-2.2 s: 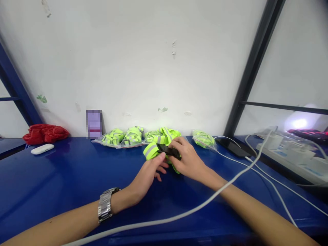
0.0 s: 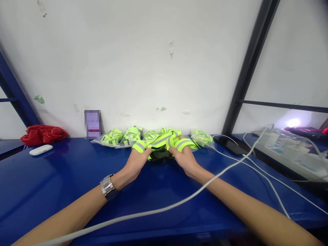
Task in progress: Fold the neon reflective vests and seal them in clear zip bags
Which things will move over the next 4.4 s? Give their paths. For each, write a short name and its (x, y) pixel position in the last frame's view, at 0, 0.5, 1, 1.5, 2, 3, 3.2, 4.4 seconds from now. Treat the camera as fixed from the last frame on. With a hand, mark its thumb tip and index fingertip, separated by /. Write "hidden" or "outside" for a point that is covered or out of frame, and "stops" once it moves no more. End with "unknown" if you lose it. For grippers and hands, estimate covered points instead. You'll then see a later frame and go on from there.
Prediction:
neon reflective strap vest: (163, 142) (162, 147) (163, 148) (164, 147) (161, 150) (159, 150) (160, 151) (165, 150)
left hand: (154, 148)/(153, 136) (151, 155)/(158, 146) (160, 167)/(166, 154) (164, 163)/(167, 153) (157, 169)/(160, 167) (152, 169)/(160, 157) (152, 169)/(160, 156) (162, 179)/(159, 171)
right hand: (170, 147)/(170, 138) (172, 160)/(170, 160) (165, 166)/(161, 166) (167, 166)/(163, 168) (168, 173)/(166, 176) (161, 178)/(160, 178) (161, 179)/(162, 180) (161, 179)/(157, 167)

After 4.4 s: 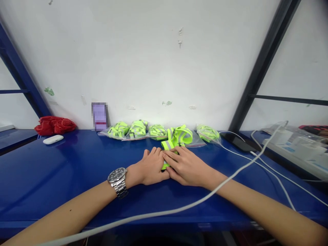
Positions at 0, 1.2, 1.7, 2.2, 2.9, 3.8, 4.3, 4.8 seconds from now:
neon reflective strap vest: (173, 142) (178, 143) (177, 148) (175, 157) (169, 151) (169, 150) (170, 149) (172, 148)
left hand: (169, 169)/(165, 162) (170, 165)/(163, 166) (174, 149)/(167, 157) (184, 142)/(185, 134) (172, 142)/(166, 132) (171, 152)/(163, 159) (166, 151)/(164, 150) (165, 164)/(169, 156)
right hand: (169, 169)/(164, 158) (177, 162)/(170, 157) (182, 164)/(174, 162) (182, 168)/(175, 166) (173, 164)/(176, 168) (176, 157)/(171, 152) (173, 167)/(172, 156) (175, 160)/(172, 158)

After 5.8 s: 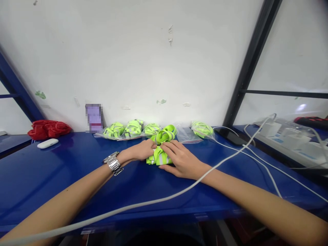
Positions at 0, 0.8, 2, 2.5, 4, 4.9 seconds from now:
neon reflective strap vest: (161, 147) (163, 146) (156, 155) (157, 154) (155, 152) (158, 151)
left hand: (155, 150)/(152, 153) (158, 163)/(163, 149) (152, 150)/(147, 157) (143, 152)/(156, 150) (153, 145)/(155, 143) (161, 161)/(157, 146)
right hand: (161, 166)/(159, 150) (166, 165)/(161, 148) (159, 153)/(159, 149) (156, 147)/(161, 149) (153, 149)/(169, 151) (158, 141)/(155, 142)

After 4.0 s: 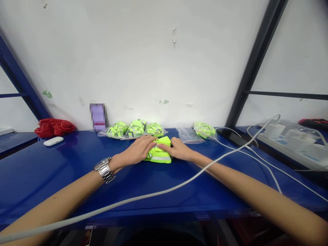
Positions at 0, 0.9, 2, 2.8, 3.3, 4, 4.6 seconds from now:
neon reflective strap vest: (159, 150) (162, 150) (158, 151) (161, 151) (166, 148) (166, 150) (165, 143)
left hand: (157, 144)/(159, 142) (164, 160)/(160, 145) (155, 161)/(162, 144) (154, 161)/(161, 142) (154, 150)/(164, 137) (156, 150)/(167, 136) (159, 151)/(165, 120)
right hand: (157, 147)/(172, 150) (162, 140)/(159, 141) (163, 166)/(156, 140) (163, 161)/(155, 140) (164, 150)/(159, 137) (162, 150)/(164, 142) (171, 138)/(164, 135)

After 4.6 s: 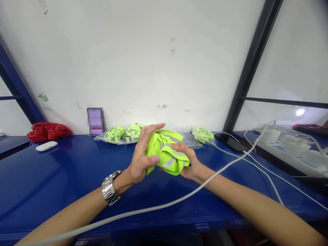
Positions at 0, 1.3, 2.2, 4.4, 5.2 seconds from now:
neon reflective strap vest: (166, 152) (174, 136) (193, 127) (174, 161) (173, 163)
clear zip bag: (190, 141) hidden hidden (145, 152) (145, 158)
left hand: (160, 161)/(166, 129) (156, 133)/(159, 126) (175, 131)/(176, 133) (159, 164)/(168, 141) (165, 178)/(171, 153)
right hand: (172, 146)/(165, 143) (175, 133)/(174, 131) (194, 124)/(193, 122) (173, 155)/(176, 149) unknown

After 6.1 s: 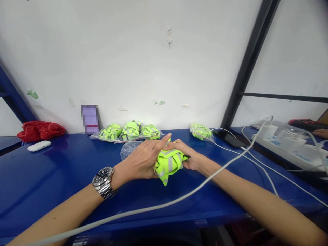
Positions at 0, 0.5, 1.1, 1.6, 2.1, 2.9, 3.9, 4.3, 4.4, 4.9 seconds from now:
neon reflective strap vest: (168, 163) (166, 164) (165, 163) (165, 164) (158, 160) (161, 159) (158, 162) (160, 159) (161, 157) (158, 160)
clear zip bag: (137, 153) (138, 153) (136, 153) (136, 153) (137, 153) (143, 152) (142, 155) (145, 152) (146, 151) (145, 154)
left hand: (165, 170)/(167, 135) (160, 166)/(176, 143) (159, 161)/(177, 144) (158, 162)/(183, 151) (158, 165)/(187, 157) (151, 165)/(160, 142) (163, 165)/(167, 147) (160, 159)/(170, 141) (164, 161)/(169, 140) (163, 162)/(168, 143)
right hand: (163, 149)/(166, 151) (159, 149)/(164, 155) (158, 153)/(164, 159) (160, 163)/(165, 163) (155, 157)/(160, 160) (167, 165)/(165, 162) (160, 160)/(163, 166) (163, 153)/(164, 161) (162, 153)/(165, 159) (161, 163)/(162, 165)

